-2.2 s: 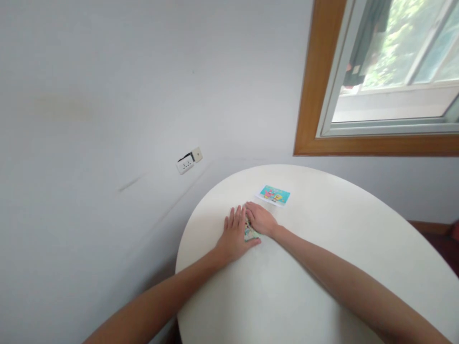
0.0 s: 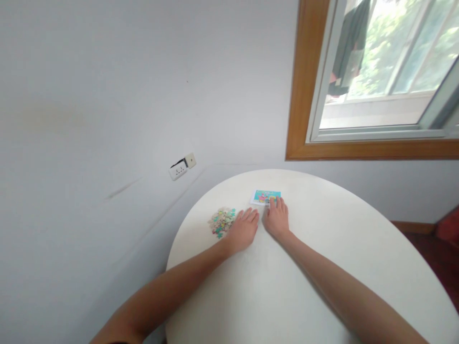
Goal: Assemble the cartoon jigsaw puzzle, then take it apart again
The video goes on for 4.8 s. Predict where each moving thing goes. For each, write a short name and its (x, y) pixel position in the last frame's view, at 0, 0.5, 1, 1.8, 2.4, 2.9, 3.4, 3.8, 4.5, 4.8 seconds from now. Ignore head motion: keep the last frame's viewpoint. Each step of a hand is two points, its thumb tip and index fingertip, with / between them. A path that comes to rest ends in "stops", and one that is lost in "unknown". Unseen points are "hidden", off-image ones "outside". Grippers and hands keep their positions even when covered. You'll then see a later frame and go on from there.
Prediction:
cartoon picture card: (267, 198) (246, 196) (239, 196) (239, 196) (239, 196) (239, 196) (240, 197) (241, 196) (343, 211) (341, 211)
left hand: (254, 226)/(259, 215) (256, 233)/(262, 223) (258, 226)/(262, 217) (269, 233)/(268, 218) (268, 232)/(269, 221) (205, 190)/(216, 197) (225, 196)/(228, 203) (227, 198)/(229, 203) (223, 196)/(226, 201) (223, 196)/(226, 200)
right hand: (269, 210)/(270, 199) (252, 206)/(251, 202) (265, 208)/(263, 198) (293, 230)/(293, 216) (297, 227)/(294, 218) (257, 210)/(256, 209) (245, 188)/(247, 188) (251, 194)/(252, 193) (363, 214)/(357, 209) (362, 213)/(355, 208)

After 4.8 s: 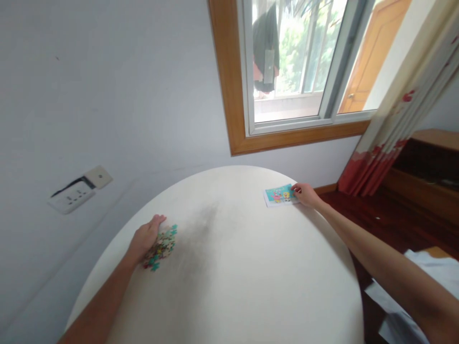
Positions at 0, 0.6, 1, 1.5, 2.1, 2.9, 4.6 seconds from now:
pile of jigsaw pieces: (162, 245) (158, 249) (175, 252) (243, 266) (225, 264) stops
left hand: (159, 217)/(166, 219) (153, 222)/(161, 223) (183, 234)/(188, 226) (253, 254)/(259, 240) (205, 275)/(205, 249) (226, 274)/(228, 263) (216, 263)/(216, 261)
right hand: (295, 193)/(290, 190) (275, 191)/(271, 191) (248, 211)/(243, 212) (249, 212)/(241, 214) (248, 215)/(241, 217) (241, 263)/(234, 248) (247, 258)/(249, 264)

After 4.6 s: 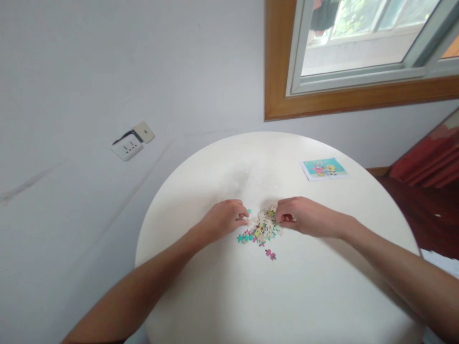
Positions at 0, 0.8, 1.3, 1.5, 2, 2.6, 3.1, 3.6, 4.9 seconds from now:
teal jigsaw piece: hidden hidden hidden hidden hidden hidden (294, 219) (304, 235) (304, 235)
left hand: (246, 222)/(247, 220) (243, 231)/(242, 233) (248, 229)/(252, 225) (252, 231)/(255, 226) (254, 228)/(256, 226) (251, 231)/(256, 230) (244, 214)/(243, 215) (242, 214)/(239, 216) (256, 224)/(258, 224)
right hand: (281, 224)/(283, 231) (280, 228)/(280, 227) (278, 226)/(278, 223) (280, 224)/(282, 226) (293, 248)/(294, 249) (271, 224)/(270, 230) (299, 217)/(296, 221) (297, 228)/(298, 228) (294, 216)/(295, 216)

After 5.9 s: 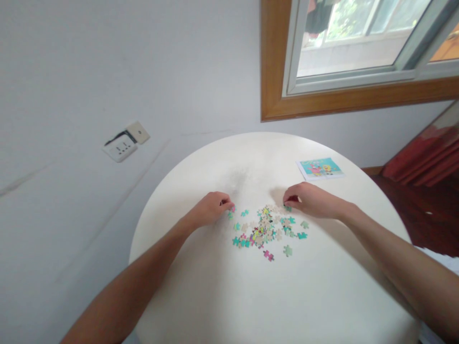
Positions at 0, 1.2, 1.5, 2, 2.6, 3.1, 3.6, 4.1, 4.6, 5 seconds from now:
left hand: (232, 205)/(229, 211) (262, 217)/(265, 210) (262, 216)/(259, 214) (251, 203)/(245, 207) (253, 206)/(255, 208) (255, 205)/(259, 203) (266, 227)/(273, 218) (265, 224)/(273, 213) (259, 214)/(266, 203) (259, 213)/(264, 209)
right hand: (289, 205)/(286, 209) (273, 211)/(268, 210) (276, 200)/(273, 205) (278, 197)/(277, 198) (266, 211)/(263, 213) (279, 190)/(277, 195) (292, 195)/(292, 200) (292, 193)/(288, 199) (276, 209)/(271, 208) (272, 208)/(270, 210)

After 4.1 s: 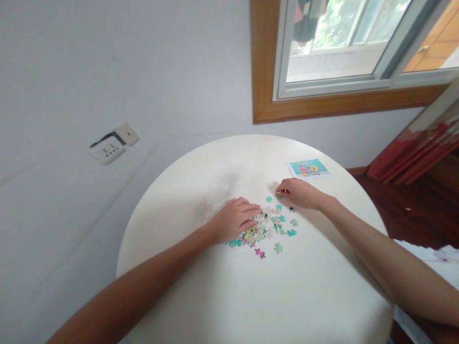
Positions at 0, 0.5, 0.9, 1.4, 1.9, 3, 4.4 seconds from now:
left hand: (257, 223)/(264, 213) (251, 214)/(258, 203) (251, 213)/(256, 209) (249, 212)/(254, 211) (257, 224)/(265, 211) (246, 202)/(248, 206) (254, 218)/(256, 221)
right hand: (283, 193)/(279, 199) (267, 209)/(263, 208) (263, 208)/(261, 210) (270, 200)/(266, 202) (272, 206)/(271, 208) (288, 200)/(290, 200) (269, 203)/(269, 207)

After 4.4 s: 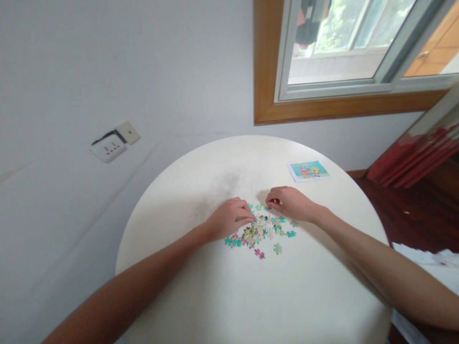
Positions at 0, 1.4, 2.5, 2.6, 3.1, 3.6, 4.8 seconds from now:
left hand: (254, 219)/(256, 221) (232, 220)/(230, 221) (237, 231)/(240, 228) (238, 231)/(240, 228) (219, 234)/(216, 238) (233, 252)/(232, 243) (243, 226)/(249, 224)
right hand: (269, 204)/(269, 208) (306, 220)/(304, 221) (277, 216)/(274, 221) (274, 214)/(272, 217) (251, 269)/(256, 273) (239, 249)/(239, 247) (262, 230)/(265, 234)

